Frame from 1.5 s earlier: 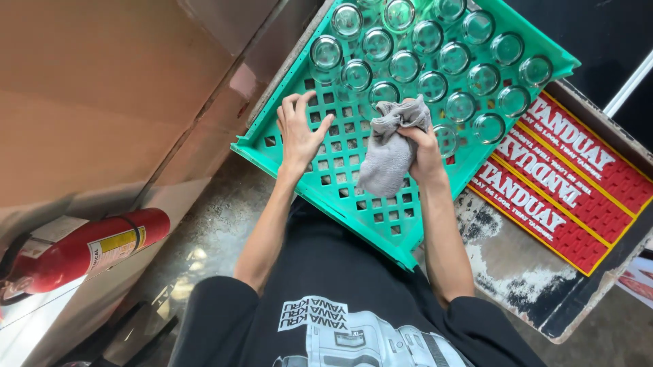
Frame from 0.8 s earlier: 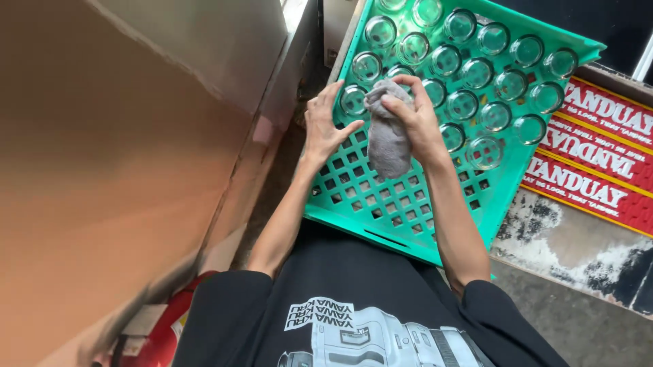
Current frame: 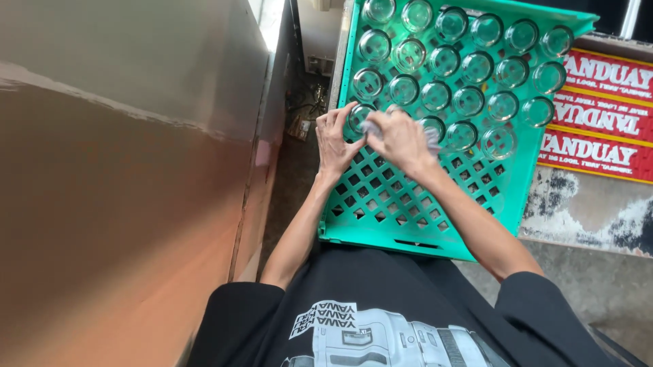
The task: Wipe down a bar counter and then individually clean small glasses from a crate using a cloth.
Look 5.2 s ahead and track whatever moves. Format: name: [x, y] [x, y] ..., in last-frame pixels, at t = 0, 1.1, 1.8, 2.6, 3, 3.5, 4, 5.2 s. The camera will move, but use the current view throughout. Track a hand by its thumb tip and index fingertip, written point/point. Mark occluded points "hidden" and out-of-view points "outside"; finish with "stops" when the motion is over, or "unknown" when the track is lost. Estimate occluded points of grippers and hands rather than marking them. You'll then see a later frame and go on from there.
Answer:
gray cloth: [400, 135] [405, 88] [406, 107] [433, 106] [436, 116] [443, 104] [447, 104] [480, 99]
left hand: [368, 136]/[355, 104] [358, 105]/[345, 82] [354, 91]/[351, 72] [359, 93]/[352, 72] [402, 112]/[403, 77] [405, 109]/[403, 74] [405, 108]/[400, 74] [448, 120]/[437, 81]
right hand: [369, 136]/[369, 121] [372, 83]/[380, 67] [359, 88]/[360, 76] [399, 84]/[407, 76] [403, 96]/[407, 80] [408, 85]/[414, 73] [407, 88]/[415, 71] [444, 94]/[448, 76]

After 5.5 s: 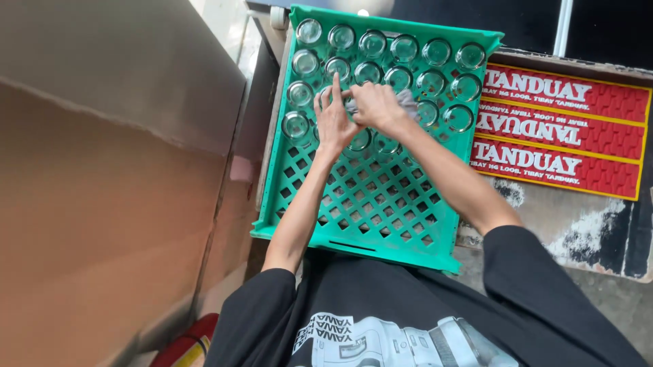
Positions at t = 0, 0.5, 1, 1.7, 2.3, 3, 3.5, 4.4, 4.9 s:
gray cloth: [396, 102] [431, 90] [430, 91] [445, 85] [493, 92] [482, 92] [471, 94] [523, 108] [517, 106]
left hand: [369, 120]/[333, 74] [371, 124]/[345, 82] [397, 129]/[382, 101] [395, 127]/[381, 100] [423, 123]/[410, 95] [434, 133]/[420, 103] [435, 131]/[409, 89] [470, 133]/[457, 107] [467, 135]/[455, 106]
right hand: [357, 114]/[349, 96] [393, 104]/[386, 91] [390, 104]/[390, 92] [401, 113]/[398, 97] [442, 111]/[436, 94] [439, 104]/[435, 98] [430, 111]/[421, 99] [469, 119]/[468, 106] [469, 114]/[465, 104]

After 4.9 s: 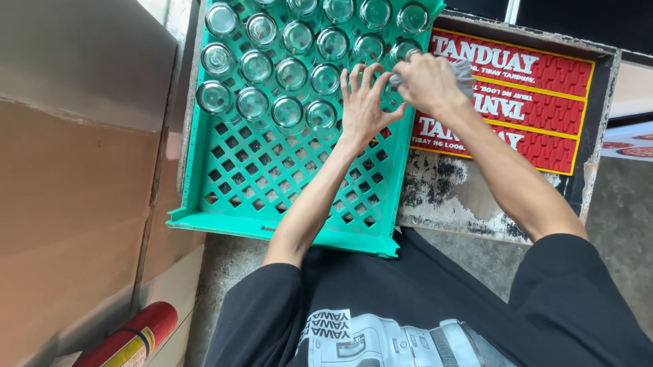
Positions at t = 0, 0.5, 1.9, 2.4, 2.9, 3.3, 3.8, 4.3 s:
gray cloth: [456, 76] [458, 75] [455, 43] [458, 40] [456, 52] [422, 62] [406, 30] [405, 34]
left hand: [403, 108]/[389, 76] [403, 107]/[388, 75] [412, 71]/[394, 37] [411, 75]/[393, 39] [413, 72]/[392, 39] [378, 64]/[355, 30] stops
right hand: [407, 85]/[404, 74] [408, 86]/[408, 79] [399, 60]/[402, 42] [402, 62]/[407, 48] [426, 46]/[432, 35] [402, 49]/[410, 21] [368, 36]/[370, 21] [364, 43]/[367, 24]

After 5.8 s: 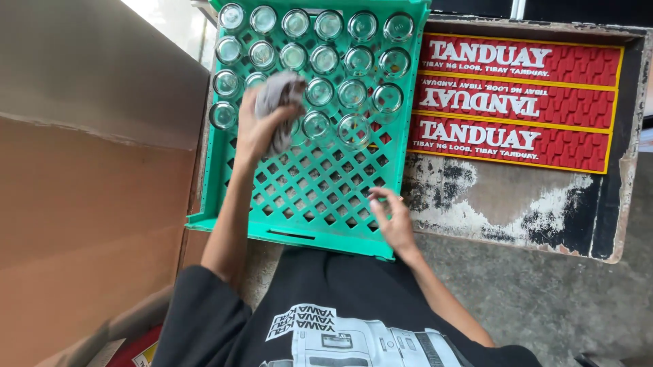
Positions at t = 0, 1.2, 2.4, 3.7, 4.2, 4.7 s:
gray cloth: [279, 107] [329, 54] [321, 66] [279, 53] [279, 46] [279, 37]
left hand: [291, 112]/[278, 89] [331, 51]/[314, 42] [331, 48]/[321, 47] [301, 76]/[306, 46] [301, 62]/[303, 35] [301, 46]/[297, 18]
right hand: [376, 199]/[374, 188] [367, 210]/[367, 195] [371, 199]/[369, 190] [369, 198]/[366, 190] [322, 183]/[323, 173] [260, 204]/[267, 193]

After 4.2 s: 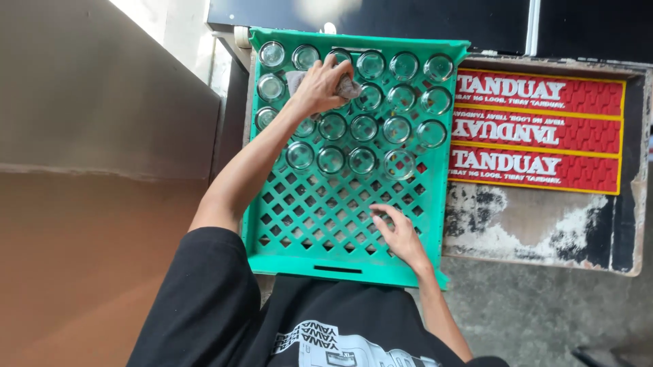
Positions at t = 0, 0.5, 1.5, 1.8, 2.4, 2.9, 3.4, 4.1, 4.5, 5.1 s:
gray cloth: [324, 85] [323, 75] [286, 98] [286, 99] [285, 103] [235, 70] [261, 71] [267, 91] [265, 86] [289, 71]
left hand: [345, 99]/[351, 75] [345, 83]/[344, 59] [331, 88]/[321, 81] [324, 96]/[316, 80] [287, 82]/[297, 82] [238, 76]/[258, 64] [253, 79]/[242, 61] [264, 104]/[230, 69] [267, 103]/[231, 67] [281, 92]/[248, 43]
right hand: [375, 219]/[373, 208] [313, 242]/[316, 230] [313, 243]/[319, 234] [313, 242]/[318, 232] [268, 98]/[284, 72] [230, 90]/[220, 47] [253, 87]/[248, 59] [266, 91]/[261, 68] [259, 88]/[251, 68] [280, 75]/[277, 54]

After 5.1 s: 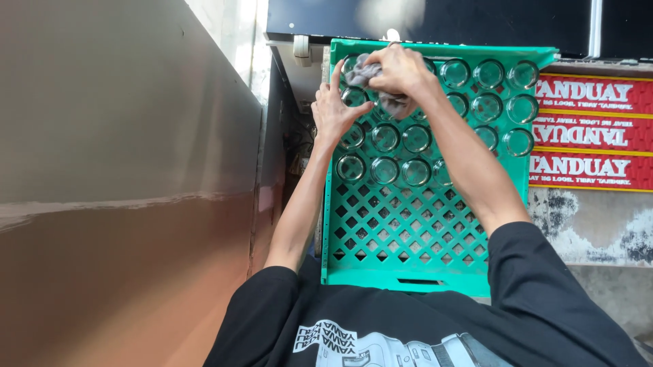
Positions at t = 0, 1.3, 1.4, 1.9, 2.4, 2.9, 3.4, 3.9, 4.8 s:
gray cloth: [380, 86] [421, 195] [415, 199] [400, 221] [379, 211] [381, 224] [385, 211] [406, 248] [361, 216]
small clear glass: [350, 167] [350, 167] [350, 167] [346, 173] [344, 202] [339, 192] [343, 187] [336, 168] [335, 178]
left hand: [371, 107]/[340, 58] [359, 144]/[344, 118] [350, 170]/[340, 144] [361, 197]/[341, 169] [356, 212]/[349, 187] [331, 175]/[357, 178] [335, 173]/[355, 178] [350, 175]/[337, 159] [338, 190]/[316, 184]
right hand: [372, 90]/[367, 68] [415, 188]/[415, 162] [412, 189]/[415, 166] [415, 208]/[407, 184] [377, 212]/[383, 193] [375, 236]/[374, 215] [382, 207]/[385, 187] [399, 237]/[400, 213] [355, 212]/[364, 199]

